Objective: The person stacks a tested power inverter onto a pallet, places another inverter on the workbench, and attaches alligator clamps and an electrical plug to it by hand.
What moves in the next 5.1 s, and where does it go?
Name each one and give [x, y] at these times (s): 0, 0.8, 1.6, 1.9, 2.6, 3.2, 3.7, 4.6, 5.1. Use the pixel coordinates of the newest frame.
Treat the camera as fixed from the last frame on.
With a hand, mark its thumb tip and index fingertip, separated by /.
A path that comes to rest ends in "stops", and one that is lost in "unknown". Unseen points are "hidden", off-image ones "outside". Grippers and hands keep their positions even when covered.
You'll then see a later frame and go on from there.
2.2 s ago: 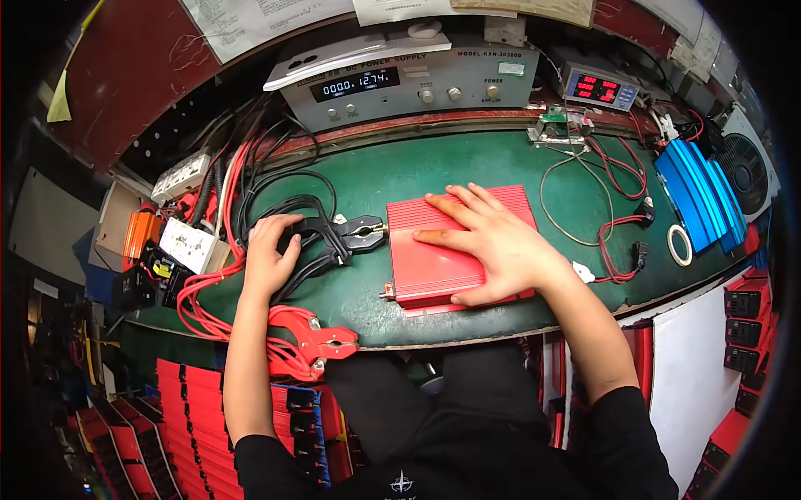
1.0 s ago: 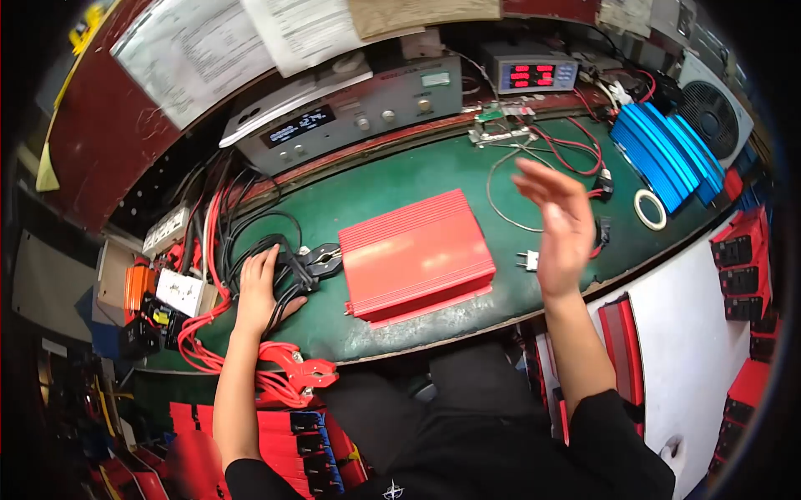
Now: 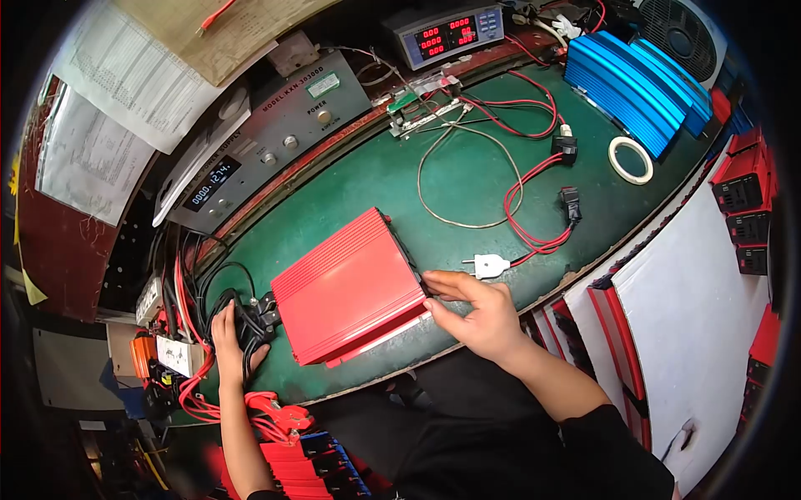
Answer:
white two-pin electrical plug: [489, 265] [489, 265] [488, 265] [444, 243] [417, 245] [419, 243] [423, 239] [437, 220] [434, 226]
right hand: [427, 306]/[430, 268] [428, 305]/[431, 267] [497, 280]/[493, 251] [458, 254]/[457, 236] [428, 257]/[415, 235] [423, 262]/[404, 237] [426, 258]/[411, 233] [430, 233]/[428, 208] [424, 234]/[418, 207]

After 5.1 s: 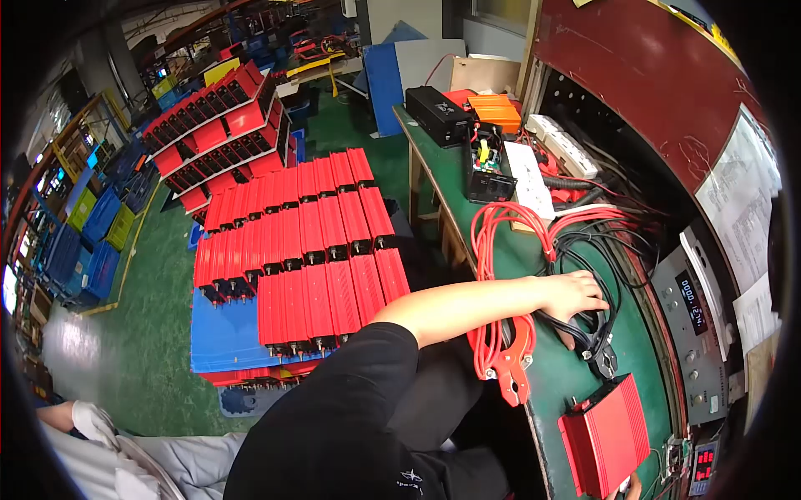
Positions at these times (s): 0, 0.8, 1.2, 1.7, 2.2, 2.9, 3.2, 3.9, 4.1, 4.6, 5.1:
white two-pin electrical plug: [623, 485] [624, 485] [625, 481] [627, 486] outside stops
left hand: [564, 349]/[607, 306] [564, 349]/[606, 306] [570, 346]/[612, 309] [558, 338]/[608, 305] [570, 343]/[609, 307] [581, 463]/[626, 439] [577, 467]/[628, 437] [548, 486]/[574, 477] [547, 485]/[566, 476] [549, 487]/[566, 476] [496, 445]/[533, 407]
right hand: [623, 481]/[635, 472] [618, 485]/[630, 476] [613, 482]/[629, 474] [614, 487]/[629, 477] [610, 498]/outside [608, 495]/[599, 498] [620, 479]/[600, 492] [647, 475]/[634, 480] [653, 447]/[628, 462] [647, 447]/[619, 458] [646, 452]/[625, 463]

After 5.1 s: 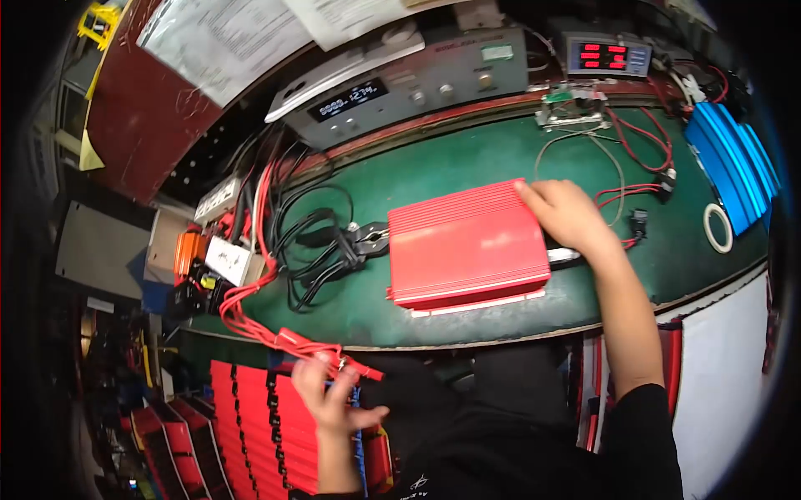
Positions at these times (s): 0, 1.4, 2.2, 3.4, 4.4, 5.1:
red alligator clamp with cable: [335, 359] [347, 315] [354, 310] [370, 298] stops
small dark gray case: hidden hidden hidden hidden [258, 146] [372, 400]
left hand: [391, 405]/[357, 365] [339, 364]/[312, 317] [348, 346]/[320, 294] [449, 303]/[446, 283] [428, 290]/[419, 272] [343, 412]/[380, 375]
right hand: [517, 186]/[533, 209] [517, 183]/[534, 208] [516, 184]/[533, 206] [525, 180]/[558, 195] [261, 163]/[268, 147] [402, 430]/[384, 422]

